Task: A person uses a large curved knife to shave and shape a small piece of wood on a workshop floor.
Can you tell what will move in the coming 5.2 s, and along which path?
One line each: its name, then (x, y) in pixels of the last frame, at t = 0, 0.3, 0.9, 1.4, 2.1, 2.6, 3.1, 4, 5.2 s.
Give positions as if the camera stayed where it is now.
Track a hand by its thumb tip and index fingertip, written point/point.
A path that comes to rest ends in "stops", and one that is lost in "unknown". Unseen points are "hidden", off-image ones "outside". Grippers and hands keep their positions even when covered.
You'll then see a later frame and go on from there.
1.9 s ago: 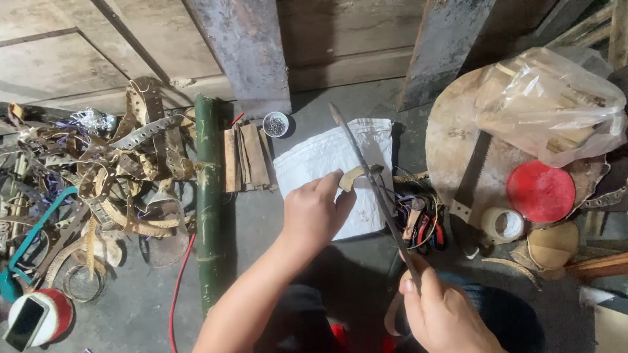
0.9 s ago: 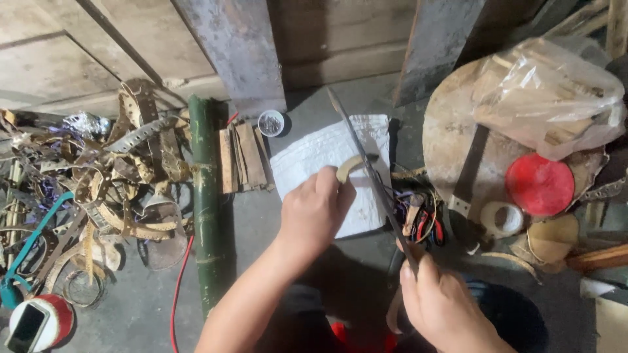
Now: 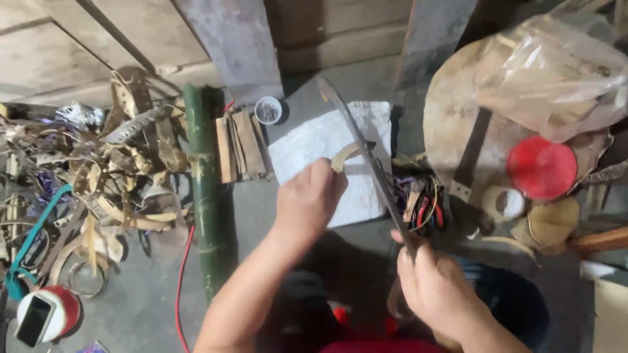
large curved knife: (383, 186) (384, 185) (372, 186) (388, 199) (372, 199) (365, 203) (362, 202) (360, 188) (328, 144)
wide pale bamboo slat: (345, 156) (341, 179) (329, 151) (348, 149) (333, 144) (320, 139) (319, 147) (320, 143) hidden
left hand: (331, 171)/(321, 184) (330, 204)/(326, 174) (321, 171)/(310, 194) (357, 157)/(333, 165) (341, 159)/(325, 163) (328, 162)/(307, 171) (324, 167)/(306, 175) (347, 175)/(323, 174) (356, 154)/(354, 137)
right hand: (402, 258)/(397, 231) (416, 277)/(402, 248) (393, 250)/(388, 230) (399, 257)/(387, 253) (376, 234)/(366, 232) (369, 236)/(358, 236) (365, 235)/(378, 247) (361, 204)/(367, 211) (355, 199)/(360, 199)

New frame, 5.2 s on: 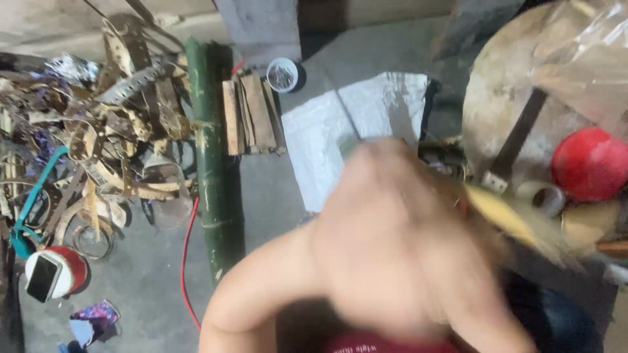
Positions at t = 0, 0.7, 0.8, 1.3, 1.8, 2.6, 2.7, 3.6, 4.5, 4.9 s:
large curved knife: (351, 123) (378, 176) (380, 175) (387, 168) (396, 164) (466, 167) (501, 173) (464, 201) (409, 203) (471, 200)
wide pale bamboo slat: hidden (362, 146) (347, 137) (292, 134) (202, 138) (241, 133) (245, 139) stops
green-backed bamboo strip: hidden hidden hidden (410, 98) (410, 98) (410, 98) (410, 98) (467, 159) (463, 237) (406, 217)
left hand: (409, 166)/(406, 139) (352, 139)/(373, 133) (343, 137)/(356, 132) (251, 145)/(264, 118) (32, 181)/(27, 156) (236, 133)/(228, 143) (290, 124)/(287, 116) (314, 209)/(310, 208) (366, 218)/(378, 208) (356, 206)/(358, 199)
right hand: (377, 188)/(382, 187) (381, 189)/(381, 194) (381, 186)/(373, 190) (387, 184)/(380, 185) (393, 181)/(392, 186) (460, 224)/(437, 213) (533, 241)/(468, 265) (479, 224)/(443, 192) (430, 244)/(408, 195) (492, 261)/(459, 198)

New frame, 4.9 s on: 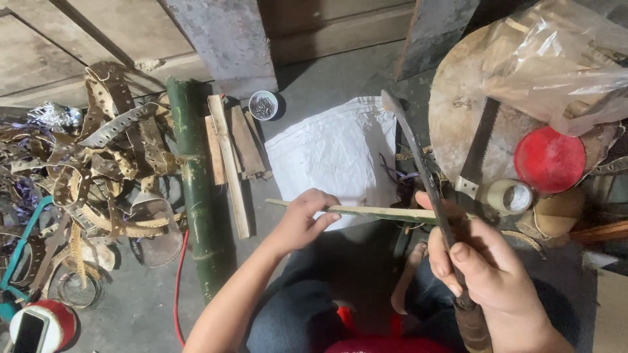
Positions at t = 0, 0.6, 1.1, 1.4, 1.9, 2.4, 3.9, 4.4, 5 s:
large curved knife: (433, 196) (439, 190) (387, 194) (386, 197) (385, 198) (380, 203) (386, 207) (382, 197) (374, 193)
green-backed bamboo strip: (368, 211) (360, 187) (363, 194) (364, 197) (362, 200) (364, 207) (374, 216) (366, 200) (358, 198)
left hand: (339, 217)/(340, 210) (350, 190)/(349, 183) (351, 194)/(350, 187) (352, 195)/(354, 187) (348, 198)/(352, 188) (357, 200)/(355, 191) (355, 197)/(356, 189) (351, 192)/(353, 182) (345, 185)/(346, 171)
right hand: (455, 247)/(424, 196) (485, 273)/(422, 185) (434, 261)/(393, 188) (431, 264)/(390, 190) (429, 270)/(389, 197) (425, 277)/(388, 197) (444, 302)/(398, 216) (425, 264)/(387, 200) (411, 251)/(374, 192)

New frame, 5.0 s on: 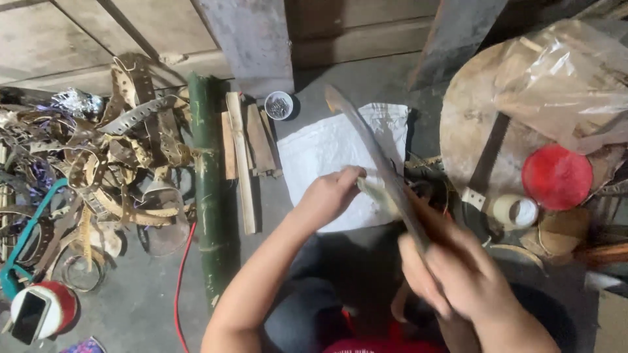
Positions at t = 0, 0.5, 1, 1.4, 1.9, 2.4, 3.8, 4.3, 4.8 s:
large curved knife: (394, 188) (381, 193) (356, 203) (360, 202) (364, 223) (362, 208) (362, 202) (358, 203) (368, 214)
green-backed bamboo strip: (378, 194) (369, 183) (345, 197) (357, 177) (337, 198) (350, 175) (332, 160) (322, 147) (257, 106)
left hand: (358, 188)/(360, 175) (293, 176)/(292, 174) (270, 210)/(278, 211) (370, 257)/(325, 151) (362, 210)/(349, 176) (365, 183)/(351, 157) (339, 177)/(349, 164) (332, 163)/(345, 160) (270, 128)/(301, 143)
right hand: (428, 244)/(394, 188) (398, 209)/(374, 186) (369, 221)/(359, 193) (366, 208)/(353, 183) (384, 261)/(387, 258) (375, 249)/(382, 244) (365, 220)/(369, 216) (362, 220)/(366, 216) (377, 241)/(365, 242)

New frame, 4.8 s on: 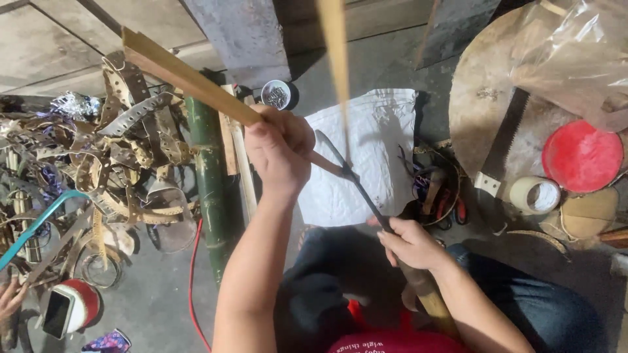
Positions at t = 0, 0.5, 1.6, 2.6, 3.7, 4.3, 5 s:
large curved knife: (371, 204) (372, 200) (408, 192) (453, 205) (508, 173) (469, 209) (386, 211)
green-backed bamboo strip: (231, 104) (248, 142) (248, 79) (204, 139) (329, 153) (369, 194) (369, 203)
thin bamboo sliver: (336, 59) (336, 59) (336, 59) (431, 202) (491, 145) stops
left hand: (247, 128)/(284, 140) (290, 165)/(314, 154) (229, 74)/(261, 92) (189, 131)/(242, 130) (317, 158)/(352, 161) (357, 193)/(360, 193) (365, 205)/(374, 197)
right hand: (381, 232)/(368, 234) (386, 239)/(391, 245) (409, 215)/(405, 206) (436, 188)/(439, 192) (571, 203)/(435, 249) (513, 292)/(420, 217) (450, 292)/(385, 204)

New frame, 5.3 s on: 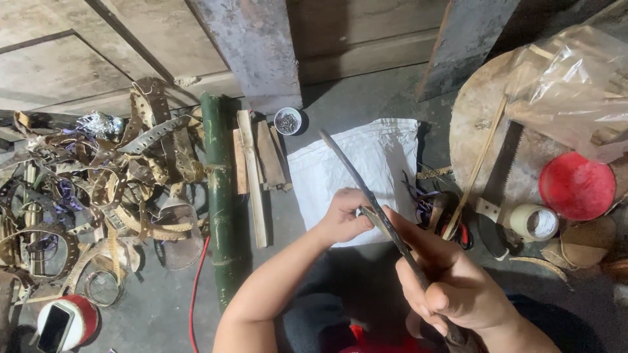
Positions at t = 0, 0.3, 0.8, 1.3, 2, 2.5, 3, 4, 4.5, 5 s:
large curved knife: (388, 226) (386, 222) (382, 228) (384, 236) (392, 222) (382, 219) (399, 207) (374, 211) (400, 253) (369, 229)
green-backed bamboo strip: (375, 221) (375, 220) (376, 223) (387, 248) (376, 218) (368, 216) (387, 207) (374, 194) (383, 194) (332, 226)
left hand: (372, 222)/(379, 218) (372, 223)/(378, 217) (380, 221)/(375, 221) (374, 244)/(371, 224) (367, 223)/(372, 210) (359, 225)/(372, 212) (322, 192)/(326, 176) (342, 285)/(330, 179) (390, 208)/(377, 147) (341, 219)/(351, 223)
right hand: (439, 299)/(385, 213) (436, 295)/(384, 214) (424, 289)/(381, 219) (451, 331)/(389, 242) (426, 267)/(371, 218) (411, 253)/(362, 216) (412, 250)/(414, 287) (379, 221)/(370, 195) (371, 210)/(366, 221) (379, 253)/(379, 245)

